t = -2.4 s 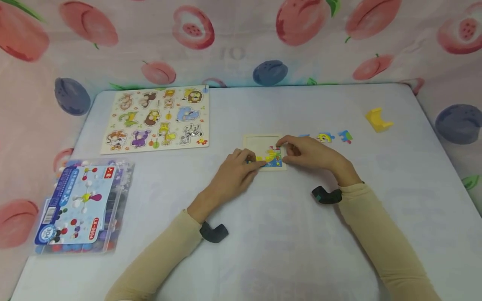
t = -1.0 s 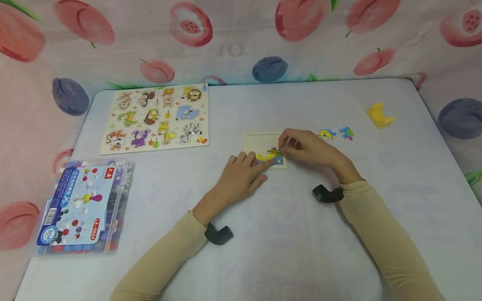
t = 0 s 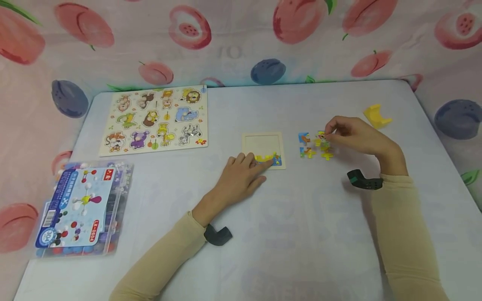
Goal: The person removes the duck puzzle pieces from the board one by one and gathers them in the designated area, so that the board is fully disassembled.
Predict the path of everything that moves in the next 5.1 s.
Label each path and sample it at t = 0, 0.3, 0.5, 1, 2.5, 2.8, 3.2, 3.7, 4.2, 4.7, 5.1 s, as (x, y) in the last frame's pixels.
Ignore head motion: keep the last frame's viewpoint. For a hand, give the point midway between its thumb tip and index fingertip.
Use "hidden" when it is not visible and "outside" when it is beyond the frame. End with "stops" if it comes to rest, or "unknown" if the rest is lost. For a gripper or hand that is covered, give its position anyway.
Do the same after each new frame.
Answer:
pink, yellow and green duck puzzle edge piece: (322, 144) (335, 147) (340, 151) (340, 151) (350, 149) stops
blue and green duck puzzle corner piece: hidden hidden hidden hidden (250, 159) (250, 159) (251, 159) (251, 159) (282, 148) (305, 164) (310, 172)
right hand: (327, 137) (338, 141) (341, 145) (344, 146) (269, 152) (259, 152) (259, 152) (255, 152) (287, 142) (308, 158) (312, 165)

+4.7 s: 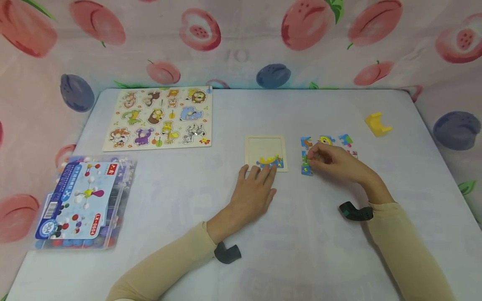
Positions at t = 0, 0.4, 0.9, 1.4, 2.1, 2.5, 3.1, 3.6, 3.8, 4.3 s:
yellow and blue duck puzzle edge piece: (267, 161) (267, 161) (267, 161) (265, 161) (264, 161) (278, 157) (312, 165) (329, 172) stops
right hand: (310, 162) (314, 169) (299, 162) (266, 158) (266, 158) (279, 152) (314, 160) (329, 168) (331, 169) (321, 163)

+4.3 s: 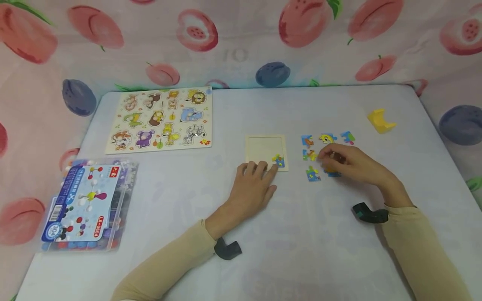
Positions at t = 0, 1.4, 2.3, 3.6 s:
blue and yellow duck puzzle corner piece: (279, 161) (278, 160) (288, 158) (353, 168)
right hand: (322, 162) (279, 160) (292, 152) (353, 161)

